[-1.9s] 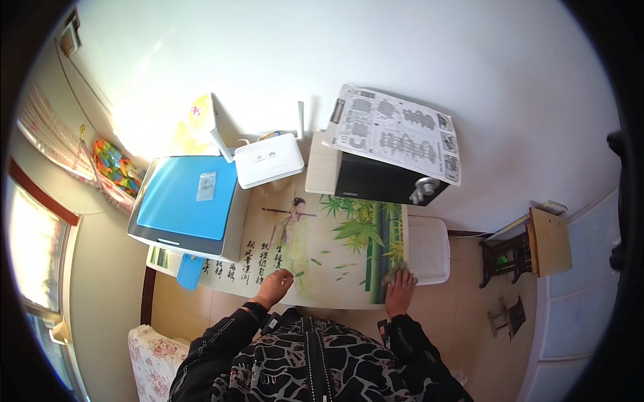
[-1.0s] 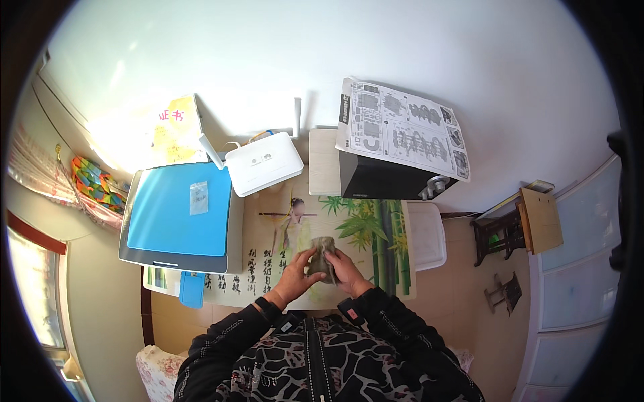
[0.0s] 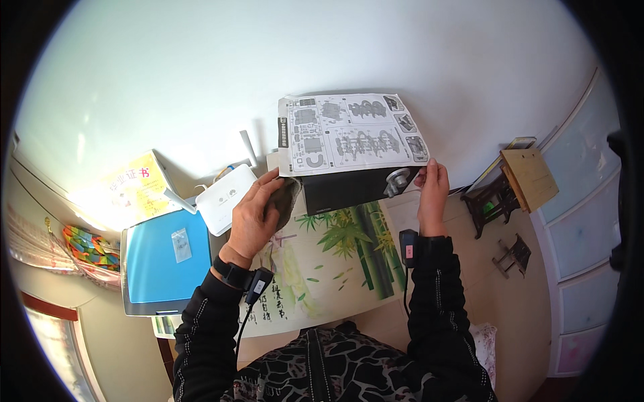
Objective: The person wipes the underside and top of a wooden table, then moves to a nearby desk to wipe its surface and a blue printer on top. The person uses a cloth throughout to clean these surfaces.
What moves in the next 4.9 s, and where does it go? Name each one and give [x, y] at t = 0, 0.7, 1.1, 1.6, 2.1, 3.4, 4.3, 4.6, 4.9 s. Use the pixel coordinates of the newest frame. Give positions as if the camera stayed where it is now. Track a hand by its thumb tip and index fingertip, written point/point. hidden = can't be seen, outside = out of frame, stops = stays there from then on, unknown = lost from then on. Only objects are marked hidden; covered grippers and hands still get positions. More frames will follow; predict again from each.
grey-green cleaning cloth: [286, 199] [278, 202] [280, 208] [277, 205] [286, 180] [275, 150] [222, 199] [221, 187] [251, 171]
left hand: [269, 206]/[281, 183] [264, 205]/[275, 180] [267, 215]/[277, 194] [265, 210]/[266, 187] [287, 209]/[297, 195] [278, 172]/[287, 160] [227, 218]/[228, 201] [226, 199]/[225, 184] [256, 190]/[261, 175]
right hand: [435, 160]/[425, 165] [432, 150]/[430, 154] [436, 173]/[428, 175] [375, 197]/[376, 191] [306, 229]/[303, 222] [307, 228]/[302, 218] [268, 223]/[267, 215] [268, 221]/[268, 211] [265, 220]/[264, 210]

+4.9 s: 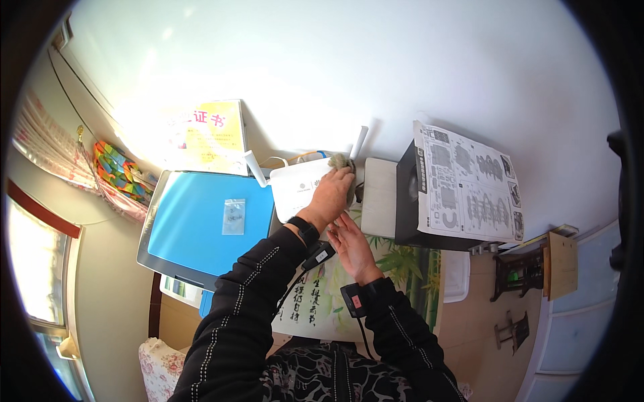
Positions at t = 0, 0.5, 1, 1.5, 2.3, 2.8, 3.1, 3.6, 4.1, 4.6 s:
grey-green cleaning cloth: [342, 167] [283, 179] [329, 201] [304, 216] [319, 282] [382, 264] [372, 263] [351, 215] [348, 219] [345, 222]
left hand: [340, 189]/[351, 175] [285, 200]/[290, 183] [325, 232]/[335, 216] [297, 239]/[306, 231] [310, 286]/[317, 267] [308, 293]/[313, 282] [312, 272]/[319, 261] [309, 264]/[316, 250] stops
right hand: [340, 225]/[338, 211] [342, 224]/[339, 210] [342, 224]/[339, 208] [342, 224]/[339, 210] [324, 277]/[318, 276] [382, 269]/[396, 259] [365, 278]/[374, 262] [350, 227]/[351, 212] [341, 203]/[338, 197] [351, 234]/[344, 220]

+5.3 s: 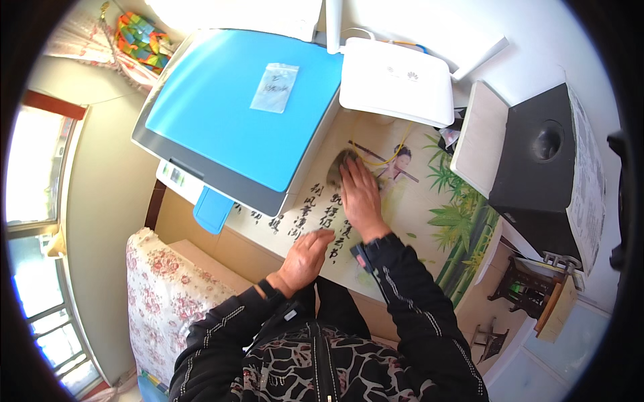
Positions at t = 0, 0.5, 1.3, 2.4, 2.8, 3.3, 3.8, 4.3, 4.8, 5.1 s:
grey-green cleaning cloth: [344, 167] [293, 242] [427, 270] [344, 236] [252, 222] [265, 213] [268, 216] [222, 202] [184, 157] [159, 162]
left hand: [322, 248]/[332, 238] [284, 292]/[289, 286] [272, 279]/[275, 273] [225, 247]/[231, 237] [219, 259]/[224, 252] [223, 255]/[229, 243] [245, 254]/[253, 239] [229, 231]/[235, 215] [181, 181]/[184, 170] [159, 168]/[163, 165]
right hand: [345, 187]/[345, 166] [304, 260]/[294, 244] [416, 281]/[430, 270] [333, 251]/[347, 235] [257, 239]/[250, 223] [258, 227]/[264, 208] [275, 213]/[275, 201] [273, 213]/[276, 208] [275, 219]/[277, 212] [272, 220]/[274, 211]

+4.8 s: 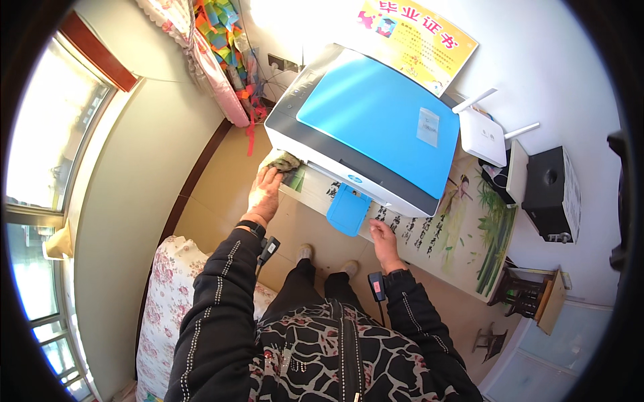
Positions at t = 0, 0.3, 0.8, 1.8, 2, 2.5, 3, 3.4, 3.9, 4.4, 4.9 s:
grey-green cleaning cloth: [283, 162] [246, 162] [257, 187] [327, 120] [349, 130] [354, 124] [365, 138] [347, 79] [425, 121] [342, 65] [394, 92]
small clear plastic bag: [428, 127] [428, 127] [428, 127] [428, 127] [428, 127] [428, 127] [427, 127] [444, 143] [445, 164] [443, 166] [439, 168]
left hand: [276, 186]/[281, 175] [247, 169]/[250, 166] [251, 181]/[255, 177] [338, 144]/[339, 120] [358, 150]/[367, 134] [350, 143]/[364, 131] [357, 157]/[376, 147] [353, 96]/[360, 84] [422, 137]/[435, 133] [347, 81]/[352, 69] [399, 108]/[407, 98]
right hand: [371, 228]/[370, 222] [370, 228]/[369, 221] [369, 229]/[370, 222] [421, 199]/[437, 187] [423, 199]/[436, 187] [427, 203]/[439, 189] [414, 164]/[418, 147] [427, 172]/[435, 158] [422, 193]/[435, 181] [423, 191]/[433, 183] [422, 192]/[432, 186]

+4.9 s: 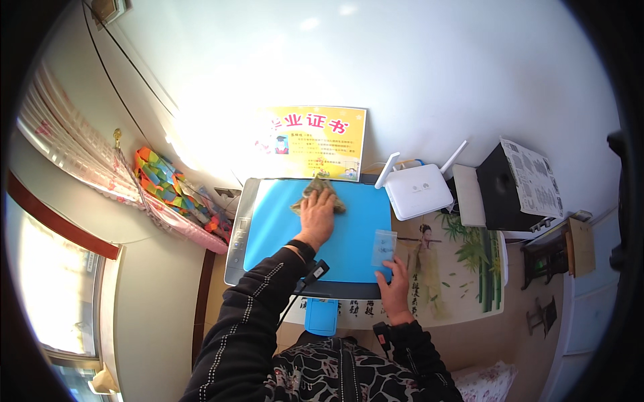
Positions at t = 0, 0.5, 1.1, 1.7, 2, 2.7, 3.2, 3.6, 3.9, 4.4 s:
grey-green cleaning cloth: [319, 196] [362, 199] [369, 221] [376, 227] [376, 253] [264, 244] [259, 224] [253, 193] [250, 204] [239, 257]
small clear plastic bag: [383, 248] [395, 252] [399, 262] [406, 250] [413, 260] [372, 217] [362, 218] stops
left hand: [329, 209]/[333, 195] [367, 215]/[375, 202] [369, 235]/[381, 225] [376, 248]/[390, 238] [372, 277]/[389, 267] [272, 265]/[281, 251] [260, 243]/[268, 228] [256, 204]/[262, 192] [252, 217]/[259, 205] [238, 277]/[247, 263]
right hand: [378, 274]/[386, 264] [382, 279]/[393, 267] [381, 279]/[393, 268] [383, 279]/[399, 266] [386, 280]/[403, 264] [370, 245]/[378, 230] [348, 276]/[360, 257] stops

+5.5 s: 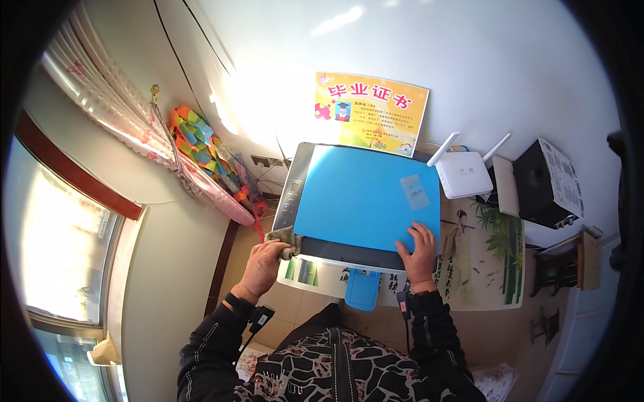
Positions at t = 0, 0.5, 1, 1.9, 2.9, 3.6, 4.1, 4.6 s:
grey-green cleaning cloth: [284, 242] [282, 225] [281, 214] [298, 199] [313, 153] [302, 171] [297, 204] [308, 188]
left hand: [282, 258]/[288, 247] [266, 218]/[276, 206] [267, 196]/[280, 195] [294, 209]/[303, 200] [308, 160]/[315, 155] [299, 174]/[302, 164] [296, 209]/[298, 195] [305, 191]/[309, 182]
right hand: [399, 244]/[410, 231] [404, 243]/[414, 231] [391, 245]/[398, 235] [371, 239]/[373, 230] [372, 241]/[374, 232] [374, 242]/[378, 232] stops

